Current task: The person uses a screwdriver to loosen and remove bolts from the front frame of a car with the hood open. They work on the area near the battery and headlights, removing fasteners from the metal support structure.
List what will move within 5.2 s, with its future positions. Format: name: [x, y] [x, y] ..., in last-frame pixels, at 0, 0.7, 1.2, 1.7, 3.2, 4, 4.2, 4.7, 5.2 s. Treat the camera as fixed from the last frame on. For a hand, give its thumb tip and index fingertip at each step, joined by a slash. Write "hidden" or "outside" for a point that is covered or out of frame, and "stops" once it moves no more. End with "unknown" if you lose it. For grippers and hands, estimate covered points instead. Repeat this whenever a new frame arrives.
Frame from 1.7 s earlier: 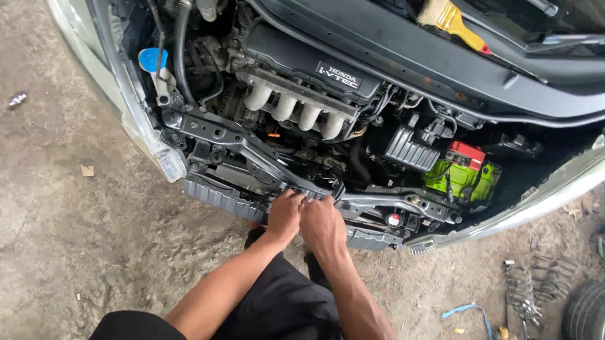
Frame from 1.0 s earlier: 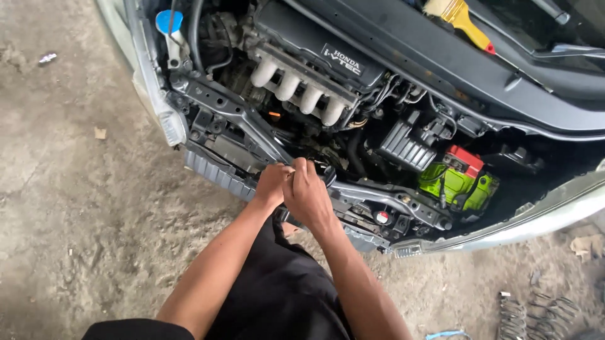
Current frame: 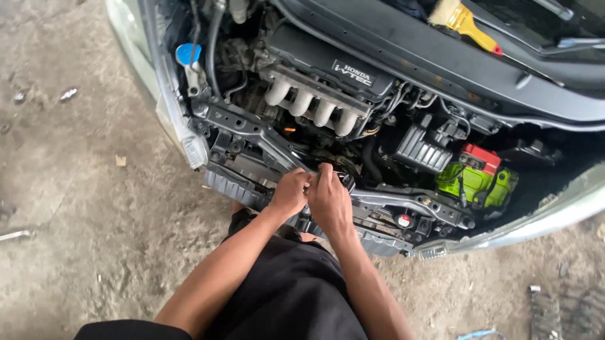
green-handled screwdriver: [311, 180] [313, 183] [310, 186] [307, 182] [301, 203] [213, 172] [205, 156] [178, 119] [178, 117]
left hand: [312, 189]/[315, 184] [314, 193]/[317, 187] [314, 191]/[321, 180] [310, 188]/[316, 178] [297, 206]/[312, 204] [212, 152]/[210, 147] [207, 143]/[216, 134] [172, 125]/[189, 101] [176, 122]/[193, 102]
right hand: [314, 181]/[320, 171] [309, 183]/[319, 180] [312, 180]/[324, 190] [311, 177]/[323, 187] [288, 201]/[299, 199] [201, 186]/[214, 167] [189, 164]/[205, 149] [162, 114]/[180, 108] [152, 104]/[171, 104]

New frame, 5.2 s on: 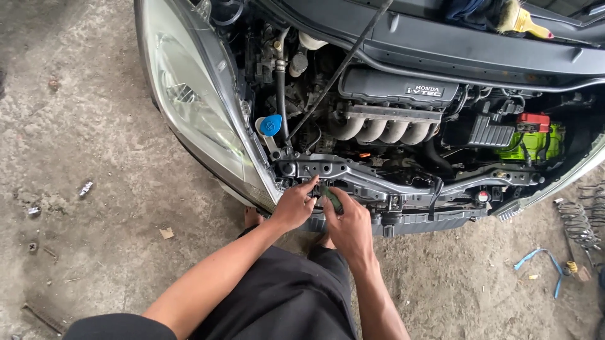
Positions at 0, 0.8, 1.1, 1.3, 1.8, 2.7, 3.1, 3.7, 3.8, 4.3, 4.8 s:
green-handled screwdriver: [328, 196] [326, 159] [325, 158] [322, 159] [312, 155] [323, 156] [343, 159] [333, 165] [329, 173] [321, 152] [316, 151]
left hand: [314, 199]/[318, 174] [318, 166]/[322, 164] [317, 165]/[322, 161] [314, 168]/[319, 164] [303, 170]/[300, 176] [301, 163]/[314, 158] [290, 156]/[301, 151] [293, 172]/[298, 166] [304, 177]/[311, 163] [311, 154]/[320, 144] [297, 149]/[308, 142]
right hand: [323, 199]/[327, 190] [331, 149]/[339, 155] [332, 153]/[332, 150] [323, 151]/[328, 148] [314, 156]/[320, 154] [320, 149]/[331, 159] [339, 160]/[347, 157] [322, 157]/[340, 173] [323, 169]/[335, 161] [323, 147]/[335, 151] [319, 149]/[333, 151]

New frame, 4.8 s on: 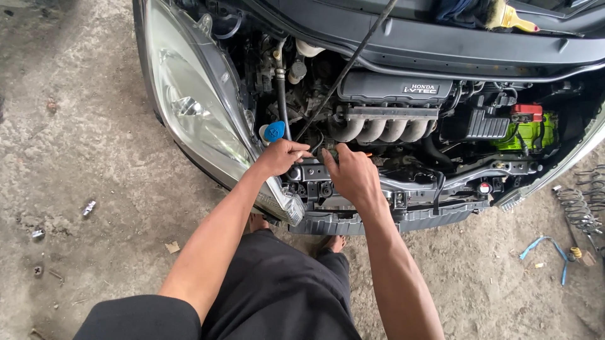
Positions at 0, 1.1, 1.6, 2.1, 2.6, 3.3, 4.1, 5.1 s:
left hand: [300, 154]/[310, 146] [300, 154]/[311, 146] [312, 157]/[316, 151] [308, 157]/[311, 152] [306, 160]/[312, 154] [305, 160]/[310, 153] [306, 159]/[311, 155] [305, 164]/[307, 161]
right hand: [324, 152]/[337, 153] [316, 151]/[334, 154] [317, 140]/[332, 140] [322, 142]/[325, 136] [314, 142]/[330, 138] [310, 140]/[327, 141] [317, 142]/[330, 139] [318, 141]/[329, 146]

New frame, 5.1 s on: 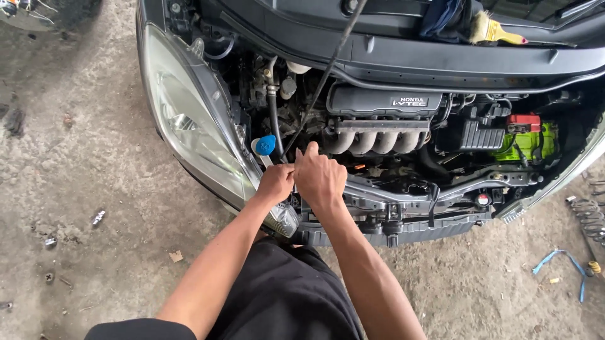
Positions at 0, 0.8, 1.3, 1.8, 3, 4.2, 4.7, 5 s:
green-handled screwdriver: [299, 162] [308, 164] [335, 170] [335, 171] [303, 159] [312, 164] [316, 164] [311, 169]
left hand: [294, 175]/[297, 172] [291, 176]/[300, 165] [281, 185]/[283, 180] [285, 184]/[282, 178] [301, 165]/[296, 174] [303, 168]/[308, 164] [309, 169]/[311, 161] [314, 173]/[309, 164]
right hand: [298, 153]/[311, 158] [301, 158]/[322, 162] [327, 165]/[331, 165] [327, 169]/[330, 165] [310, 158]/[312, 147] [323, 157]/[330, 140] [314, 152]/[335, 154] [312, 155]/[334, 157]

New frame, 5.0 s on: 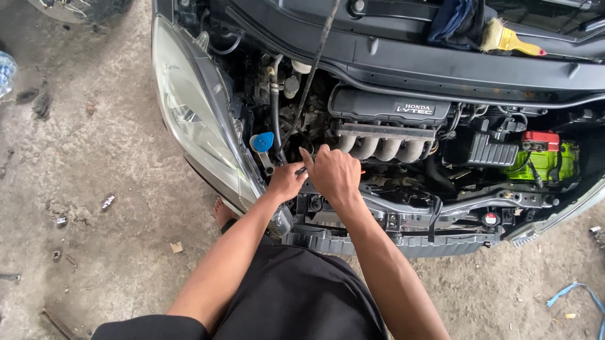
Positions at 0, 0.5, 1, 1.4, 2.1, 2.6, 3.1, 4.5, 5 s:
green-handled screwdriver: [304, 168] [313, 210] [301, 212] [297, 212] [296, 213] [290, 202] [287, 199] [281, 190] [282, 191]
left hand: [309, 174]/[305, 164] [300, 217]/[294, 195] [296, 220]/[286, 196] [296, 221]/[286, 196] [293, 220]/[286, 196] [292, 204]/[291, 196] [291, 213]/[282, 191] [277, 193]/[281, 183] [273, 193]/[280, 184]
right hand: [301, 153]/[326, 157] [308, 211]/[317, 208] [297, 216]/[306, 204] [294, 219]/[302, 206] [291, 222]/[302, 208] [285, 189]/[302, 188] [279, 201]/[289, 193] [277, 191]/[298, 192] [277, 187]/[299, 193]

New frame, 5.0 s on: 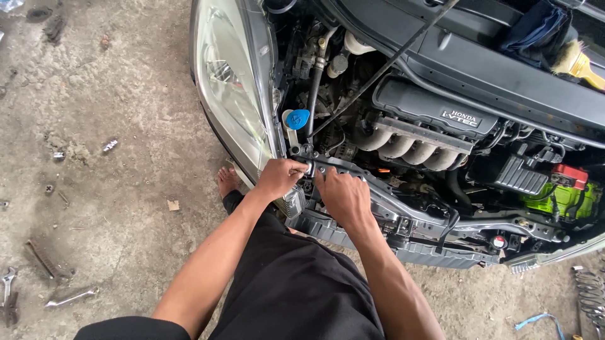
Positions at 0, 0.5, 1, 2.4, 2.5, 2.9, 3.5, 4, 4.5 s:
green-handled screwdriver: [312, 174] [309, 180] [309, 182] [314, 185] [313, 187] [304, 185] [304, 194] [311, 235] [316, 220]
left hand: [300, 173]/[308, 166] [311, 183]/[315, 176] [313, 183]/[313, 180] [303, 185]/[305, 187] [306, 187]/[306, 188] [306, 194]/[304, 194] [309, 180]/[308, 180] [317, 200]/[314, 199] [321, 198]/[319, 195]
right hand: [314, 171]/[331, 180] [314, 173]/[328, 177] [311, 174]/[325, 176] [311, 183]/[327, 192] [308, 183]/[326, 193] [299, 178]/[321, 183] [295, 193]/[312, 203] [303, 259]/[313, 255] [309, 241]/[312, 242]

